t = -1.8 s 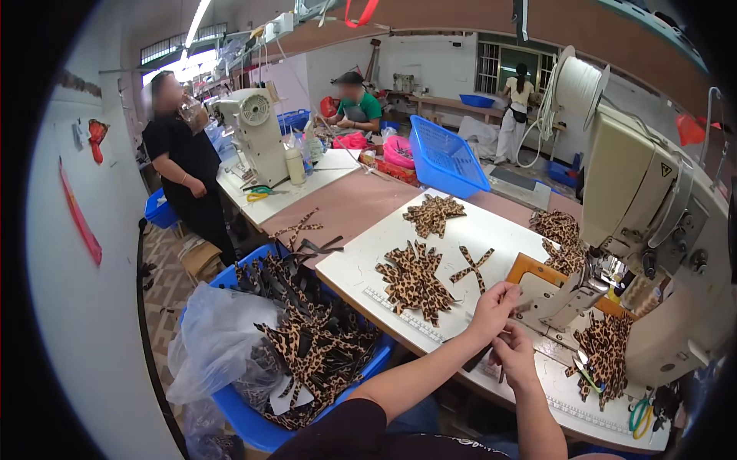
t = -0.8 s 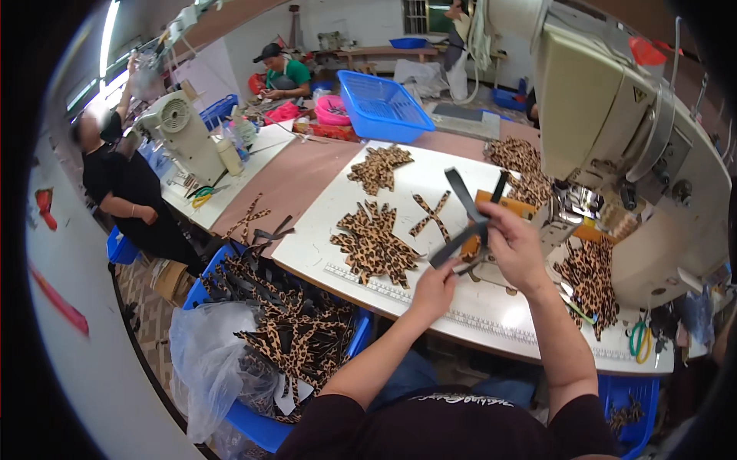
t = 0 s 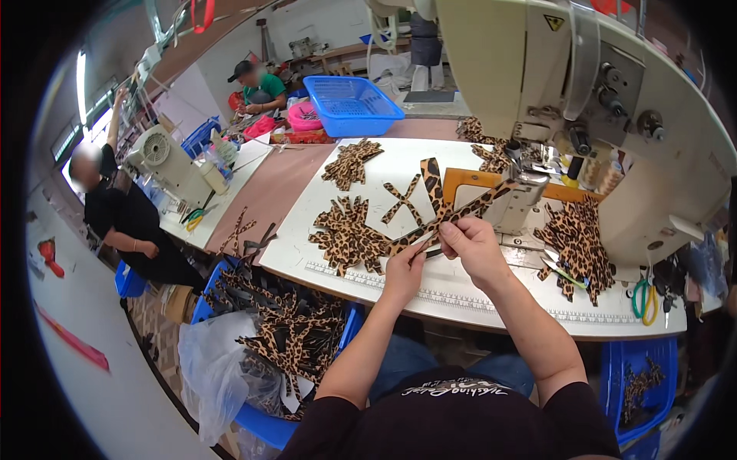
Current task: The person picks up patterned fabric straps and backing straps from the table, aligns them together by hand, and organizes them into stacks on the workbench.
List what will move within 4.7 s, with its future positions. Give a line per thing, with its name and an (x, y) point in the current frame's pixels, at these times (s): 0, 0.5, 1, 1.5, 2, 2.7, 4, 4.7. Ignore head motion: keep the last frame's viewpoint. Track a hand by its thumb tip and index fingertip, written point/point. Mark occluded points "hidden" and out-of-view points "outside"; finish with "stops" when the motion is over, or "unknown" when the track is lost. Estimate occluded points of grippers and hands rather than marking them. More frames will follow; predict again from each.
leopard-print cross strap: (446, 216) (457, 231) (369, 225) hidden hidden hidden hidden hidden
leopard-print cross strap: hidden (452, 218) (460, 246) (452, 232) (455, 244) (434, 271) hidden hidden
left hand: (424, 254)/(426, 244) (416, 260)/(417, 250) (433, 274)/(431, 259) (423, 252)/(427, 244) (444, 294)/(446, 286) (423, 275)/(423, 271) (297, 310)/(287, 306) (304, 330)/(301, 318)
right hand: (443, 224)/(444, 241) (457, 233)/(444, 229) (369, 234)/(373, 230) (478, 257)/(475, 252) (469, 252)/(463, 246) (443, 286)/(439, 282) (448, 310)/(447, 304) (452, 328)/(450, 322)

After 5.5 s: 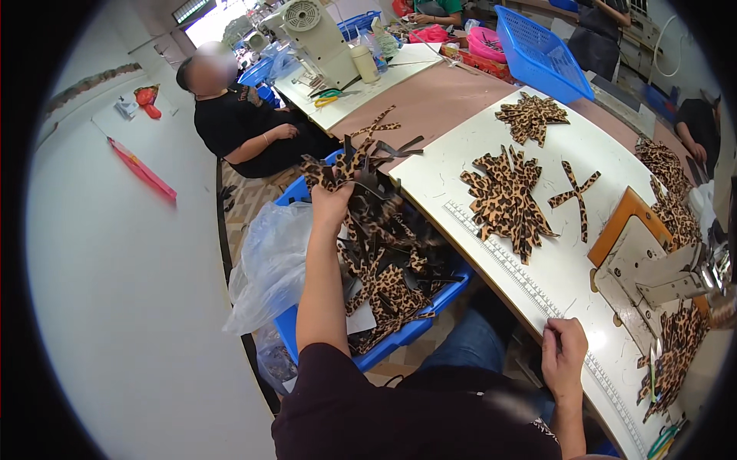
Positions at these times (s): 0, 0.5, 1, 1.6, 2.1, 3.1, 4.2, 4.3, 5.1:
bunch of leopard and black straps: (348, 172) (452, 164) (607, 270) (625, 268) (596, 292) (596, 292) (596, 292) (596, 292) hidden
leopard-print cross strap: hidden hidden hidden (636, 273) (591, 195) hidden hidden hidden hidden
leopard-print cross strap: hidden hidden hidden hidden (619, 246) (614, 248) (537, 171) (537, 171) hidden
leopard-print cross strap: hidden hidden hidden hidden (602, 286) (602, 286) (602, 286) (602, 286) (596, 244)
left hand: (351, 182)/(352, 171) (471, 162)/(468, 147) (598, 298)/(624, 238) (626, 278)/(629, 271) (590, 196)/(592, 189) (600, 236)/(600, 228) (515, 168)/(501, 143) (525, 193)/(520, 173) (577, 244)/(579, 248)
right hand: (552, 330)/(552, 326) (578, 322)/(579, 314) (630, 316)/(636, 308) (628, 290)/(630, 285) (643, 292)/(648, 283) (625, 277)/(634, 271) (556, 326)/(579, 292) (557, 327)/(576, 300) (621, 317)/(630, 305)

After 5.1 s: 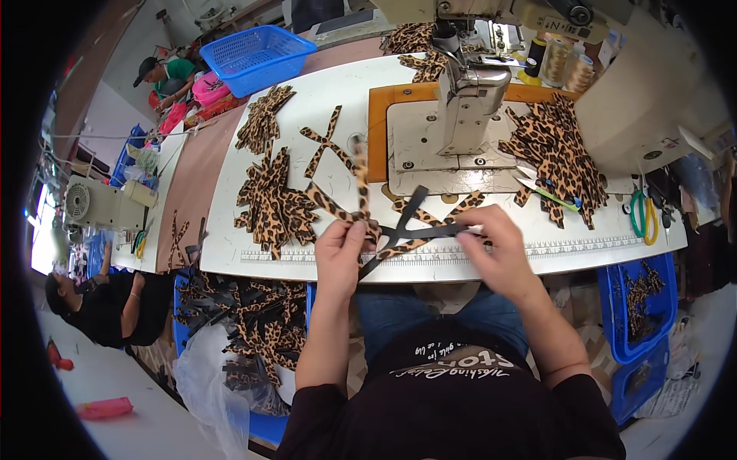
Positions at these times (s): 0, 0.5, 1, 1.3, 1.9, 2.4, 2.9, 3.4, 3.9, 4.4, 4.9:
leopard-print cross strap: (362, 219) (284, 232) (277, 245) (281, 250) (315, 250) (500, 185) (542, 138) hidden hidden hidden hidden
leopard-print cross strap: (400, 233) (382, 254) (401, 229) (404, 224) (386, 226) (501, 187) (545, 139) hidden hidden hidden hidden
leopard-print cross strap: (443, 227) (443, 227) (443, 227) (443, 227) (443, 227) (443, 227) (443, 227) (450, 218) (432, 251) (507, 208) hidden
left hand: (360, 224)/(369, 222) (304, 233)/(309, 231) (297, 243)/(300, 241) (300, 251)/(302, 250) (334, 250)/(341, 244) (417, 240)/(409, 215) (395, 246)/(387, 228) (402, 262)/(403, 244) (413, 262)/(410, 250) (456, 258)/(454, 244) (321, 303)/(317, 300)
right hand: (466, 235)/(464, 218) (389, 258)/(373, 239) (412, 230)/(392, 220) (416, 228)/(397, 212) (398, 228)/(378, 200) (496, 185)/(489, 181) (541, 141)/(554, 114) (468, 237)/(462, 211) (450, 268)/(443, 247) (518, 206)/(525, 178) (504, 239)/(499, 216)

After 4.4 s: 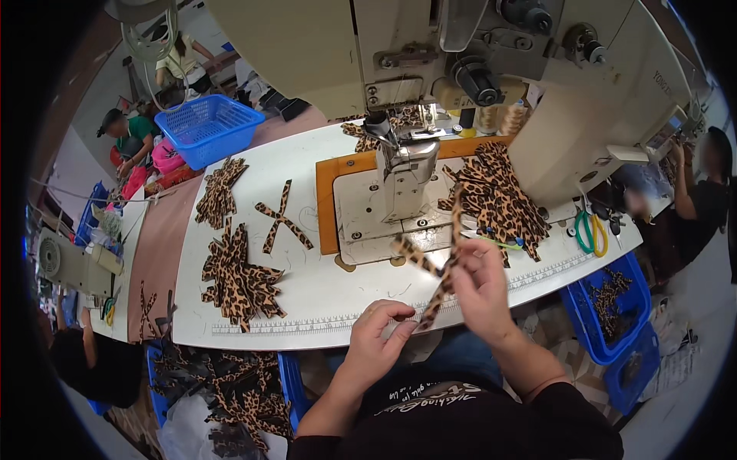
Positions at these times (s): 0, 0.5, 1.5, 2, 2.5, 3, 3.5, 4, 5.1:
bunch of leopard-print straps: hidden hidden (245, 408) (177, 411) (149, 404) (301, 276) (376, 269) (396, 257) (384, 272)
left hand: (407, 325)/(403, 313) (290, 379)/(285, 376) (235, 418)/(232, 409) (177, 426)/(170, 420) (146, 415)/(141, 408) (279, 302)/(279, 283) (348, 274)/(331, 234) (400, 233)/(390, 224) (351, 287)/(337, 266)
right hand: (458, 270)/(461, 243) (449, 302)/(441, 282) (402, 362)/(385, 351) (406, 364)/(393, 353) (405, 367)/(393, 355) (418, 331)/(414, 324) (454, 275)/(454, 265) (432, 256)/(432, 240) (493, 209)/(498, 193)

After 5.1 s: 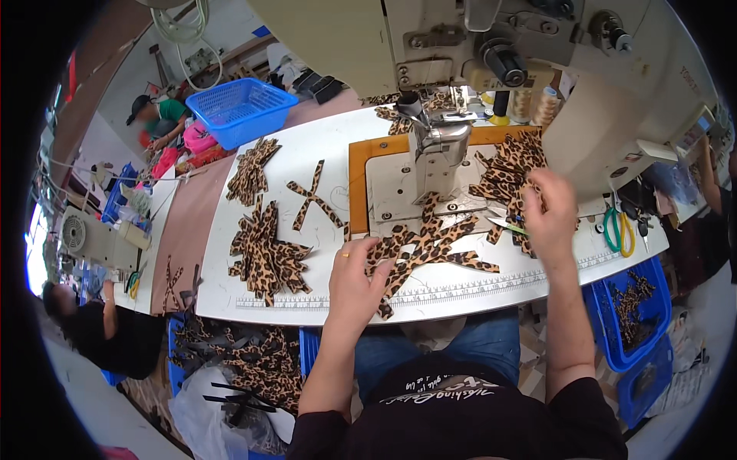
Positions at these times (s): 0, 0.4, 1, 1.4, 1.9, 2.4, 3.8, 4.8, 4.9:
bunch of leopard-print straps: (420, 250) (417, 254) (413, 267) (419, 258) (402, 253) (425, 269) stops
leopard-print cross strap: hidden (433, 230) (431, 235) (437, 231) (418, 221) (447, 236) hidden hidden hidden
leopard-print cross strap: hidden hidden hidden (407, 279) (348, 269) (335, 323) hidden hidden hidden
leopard-print cross strap: hidden hidden hidden hidden hidden hidden (395, 246) (218, 271) (218, 267)
left hand: (387, 263)/(374, 242) (395, 269)/(382, 246) (386, 260)/(377, 255) (412, 266)/(398, 258) (366, 275)/(359, 271) (361, 331)/(348, 325) (433, 251)/(429, 244) (219, 238)/(214, 249) (191, 235)/(191, 250)
right hand: (528, 192)/(532, 177) (427, 220)/(442, 218) (429, 211)/(424, 211) (436, 214)/(432, 214) (437, 207)/(437, 206) (476, 226)/(473, 220) (461, 264)/(459, 260) (471, 270)/(467, 269) (466, 270)/(462, 267)

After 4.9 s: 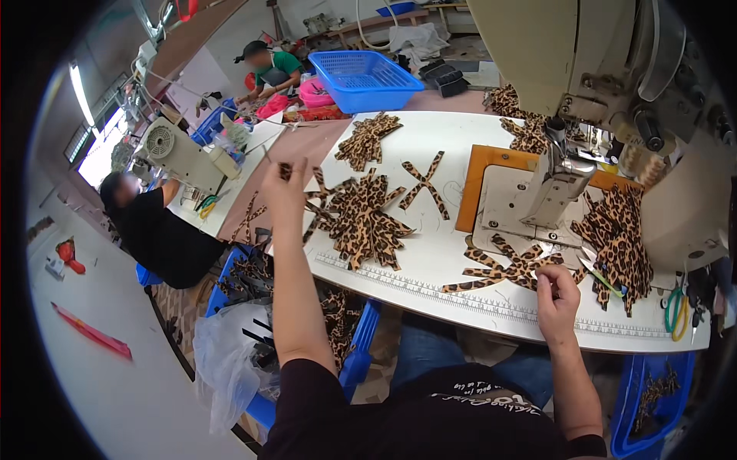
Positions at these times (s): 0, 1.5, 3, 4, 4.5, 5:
leopard-print cross strap: hidden hidden (522, 239) (511, 264) (478, 251) (514, 279)
left hand: (302, 158)/(295, 171) (533, 248)/(536, 224) (515, 256)/(520, 237) (525, 267)/(526, 255) (478, 229)/(477, 216) (520, 274)/(523, 259)
right hand: (543, 278)/(541, 275) (578, 241)/(577, 235) (533, 233)/(542, 212) (536, 266)/(537, 253) (557, 265)/(556, 256) (532, 271)/(530, 262)

